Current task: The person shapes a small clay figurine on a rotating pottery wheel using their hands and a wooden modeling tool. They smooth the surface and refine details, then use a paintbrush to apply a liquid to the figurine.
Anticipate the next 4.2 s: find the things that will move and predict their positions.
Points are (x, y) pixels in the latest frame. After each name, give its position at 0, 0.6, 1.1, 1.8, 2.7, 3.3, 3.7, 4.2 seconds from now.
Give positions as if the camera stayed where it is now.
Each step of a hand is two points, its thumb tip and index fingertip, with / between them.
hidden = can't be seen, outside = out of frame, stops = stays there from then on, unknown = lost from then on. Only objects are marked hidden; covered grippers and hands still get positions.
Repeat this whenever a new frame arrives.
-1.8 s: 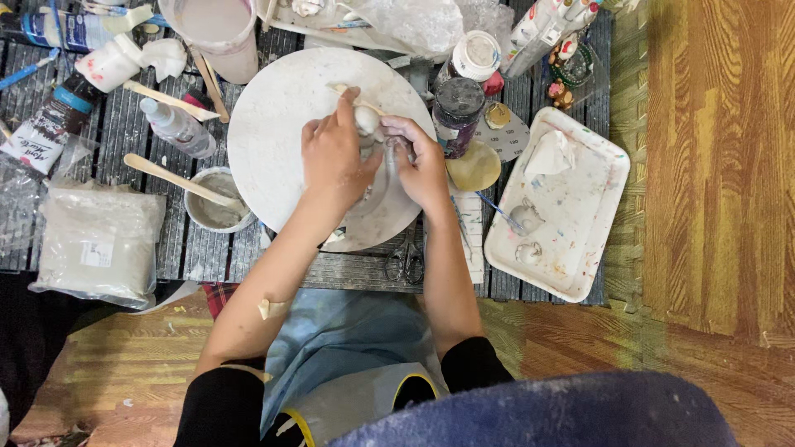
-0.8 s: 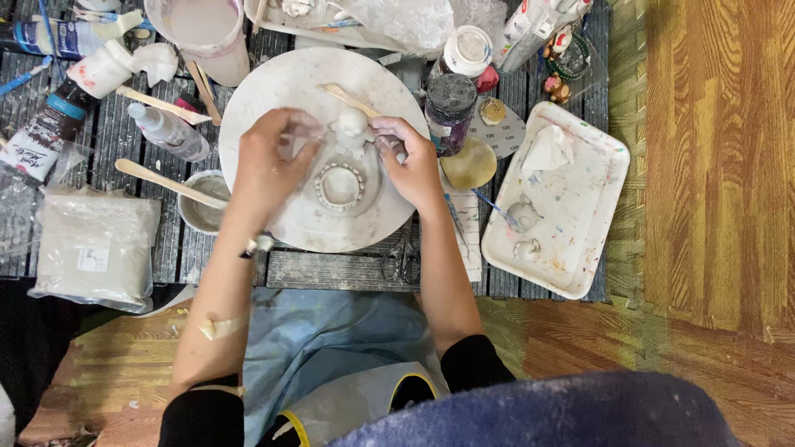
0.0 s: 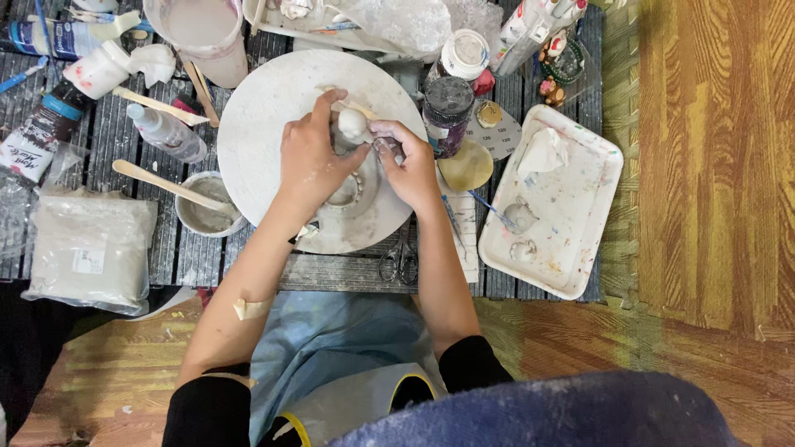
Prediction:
gray clay figurine: (350, 143) (343, 164) (351, 164) (351, 164) (351, 164) (351, 164) (351, 164) (347, 144)
thin blue paintbrush: (489, 207) (489, 207) (494, 214) (502, 223) (352, 60) outside (423, 171) (362, 184)
left hand: (366, 150)/(343, 93) (308, 150)/(305, 140) (298, 164)/(315, 149) (308, 169)/(310, 149) (319, 180)/(314, 158) (315, 178)/(309, 154) (312, 174)/(298, 142) (344, 189)/(308, 143)
right hand: (380, 144)/(373, 123) (385, 143)/(376, 123) (496, 178)/(500, 160) (508, 235)/(505, 220) (391, 106)/(381, 94) outside (464, 183)/(455, 177) (372, 186)/(367, 181)

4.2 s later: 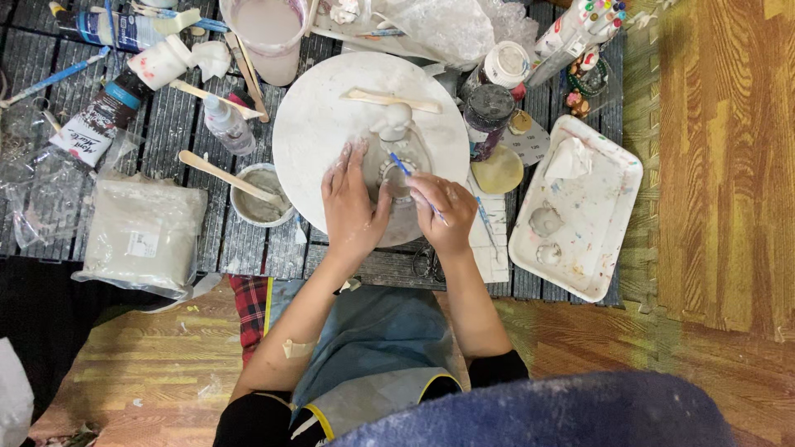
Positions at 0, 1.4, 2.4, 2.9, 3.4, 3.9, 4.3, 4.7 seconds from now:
thin blue paintbrush: (411, 181) (471, 159) (440, 170) (436, 172) (436, 165) (454, 163) (451, 161) (461, 144)
left hand: (386, 188)/(359, 144) (384, 186)/(362, 145) (405, 200)/(355, 152) (407, 206)/(363, 159) (407, 206)/(363, 160) (402, 206)/(362, 158) (397, 209)/(359, 153) (386, 206)/(358, 149)
right hand: (416, 185)/(413, 181) (493, 161)/(478, 159) (448, 174)/(438, 165) (441, 173)/(433, 164) (447, 169)/(436, 161) (461, 164)/(449, 157) (463, 166)/(451, 157) (476, 152)/(463, 145)

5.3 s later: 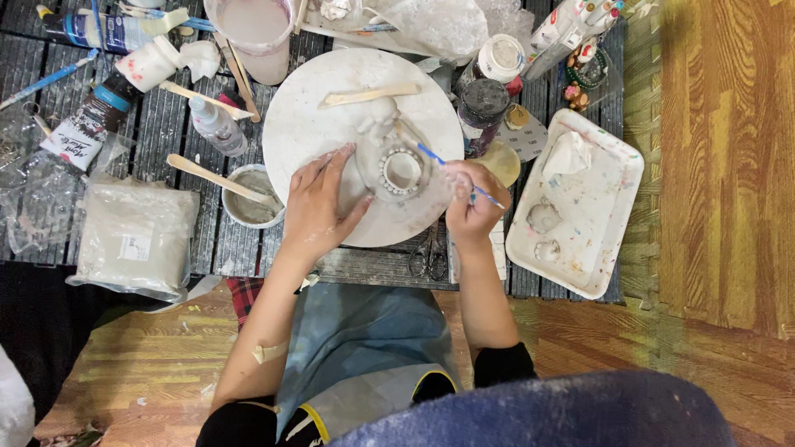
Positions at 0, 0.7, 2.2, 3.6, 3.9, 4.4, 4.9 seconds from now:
gray clay figurine: (391, 151) (393, 156) (389, 159) (390, 155) (391, 157) (396, 148) (388, 135)
thin blue paintbrush: (450, 168) (452, 165) (436, 195) (449, 161) (432, 162) (438, 176) (411, 193)
left hand: (367, 201)/(348, 146) (369, 178)/(350, 137) (360, 177)/(351, 139) (365, 186)/(346, 139) (366, 187)/(345, 141) (395, 211)/(354, 160) (380, 251)/(359, 209)
right hand: (454, 171)/(445, 162) (463, 176)/(457, 168) (445, 198)/(434, 193) (465, 164)/(458, 160) (442, 163)/(438, 158) (452, 190)/(454, 184) (415, 197)/(422, 198)

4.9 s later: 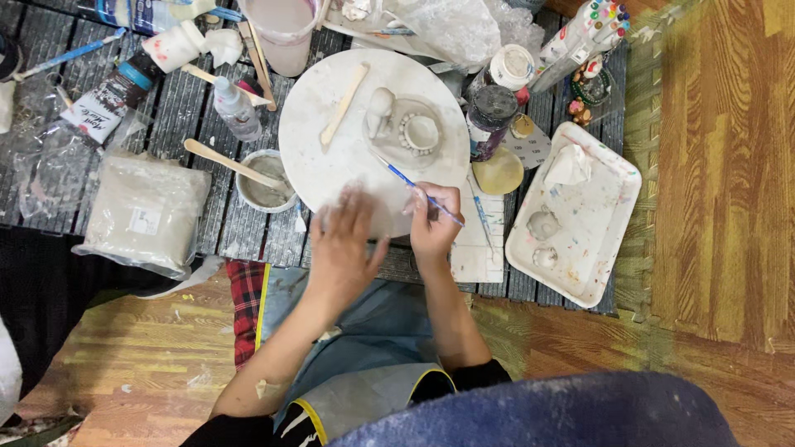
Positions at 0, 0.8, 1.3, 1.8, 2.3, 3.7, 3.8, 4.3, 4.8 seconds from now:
gray clay figurine: (402, 127) (383, 115) (375, 116) (365, 119) stops
thin blue paintbrush: (416, 189) (439, 178) (430, 179) (404, 186) (424, 201) (417, 192) (428, 186) (405, 196) (406, 195)
left hand: (384, 240)/(367, 198) (352, 198)/(325, 159) (379, 238)/(365, 203) (384, 251)/(381, 216) (385, 255)/(385, 221) stops
right hand: (420, 193)/(427, 195) (447, 178)/(449, 177) (435, 180)/(436, 179) (409, 188)/(408, 182) (432, 198)/(427, 193) (423, 194)/(415, 188) (433, 189)/(426, 180) (412, 202)/(407, 191) (412, 200)/(407, 189)

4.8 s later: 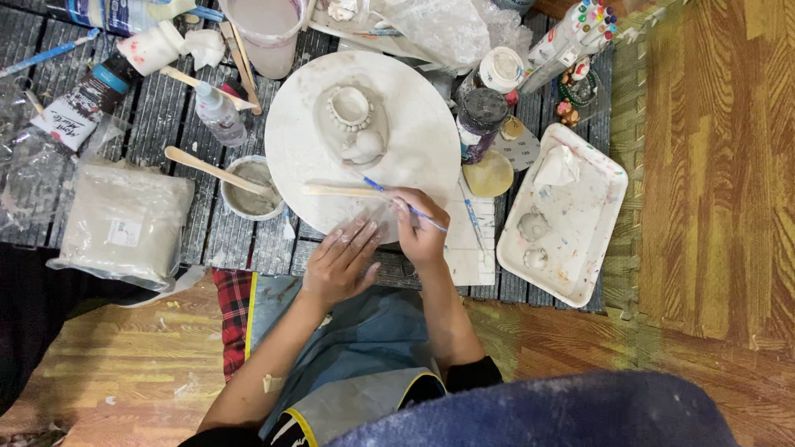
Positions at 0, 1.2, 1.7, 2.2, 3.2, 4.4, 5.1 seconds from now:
gray clay figurine: (352, 125) (348, 145) stops
thin blue paintbrush: (396, 201) (422, 194) (440, 194) (421, 111) (430, 198) (416, 200) (434, 188)
left hand: (376, 260)/(378, 233) (365, 245)/(364, 215) (364, 244)/(365, 215) (369, 246)/(368, 216) (366, 248)/(364, 220) (359, 246)/(358, 223) (359, 245)/(359, 221)
right hand: (403, 207)/(398, 195) (435, 196)/(426, 191) (451, 201)/(445, 193) (426, 114)/(428, 93) (440, 203)/(438, 198) (423, 204)/(421, 196) (443, 195)/(445, 188)

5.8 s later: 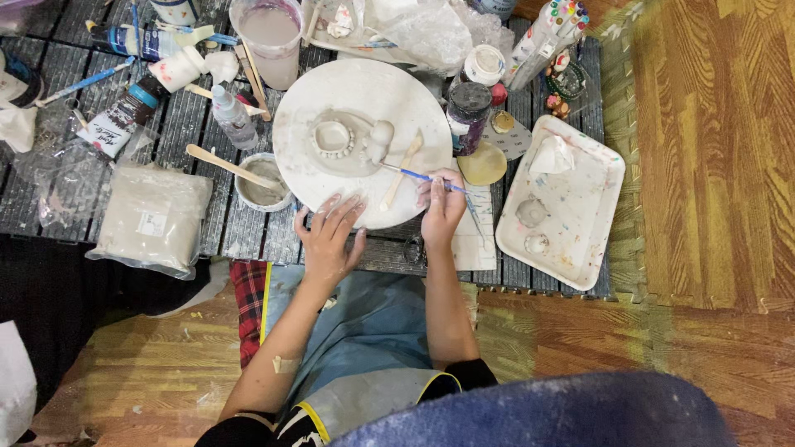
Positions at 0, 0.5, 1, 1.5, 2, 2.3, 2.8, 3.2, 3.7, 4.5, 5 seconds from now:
thin blue paintbrush: (425, 178) (417, 188) (417, 194) (420, 195) (413, 192) (414, 188) (421, 190) stops
right hand: (436, 177)/(431, 175) (431, 191)/(424, 185) (430, 199)/(425, 192) (429, 199)/(423, 193) (419, 195)/(413, 190) (424, 192)/(416, 187) stops

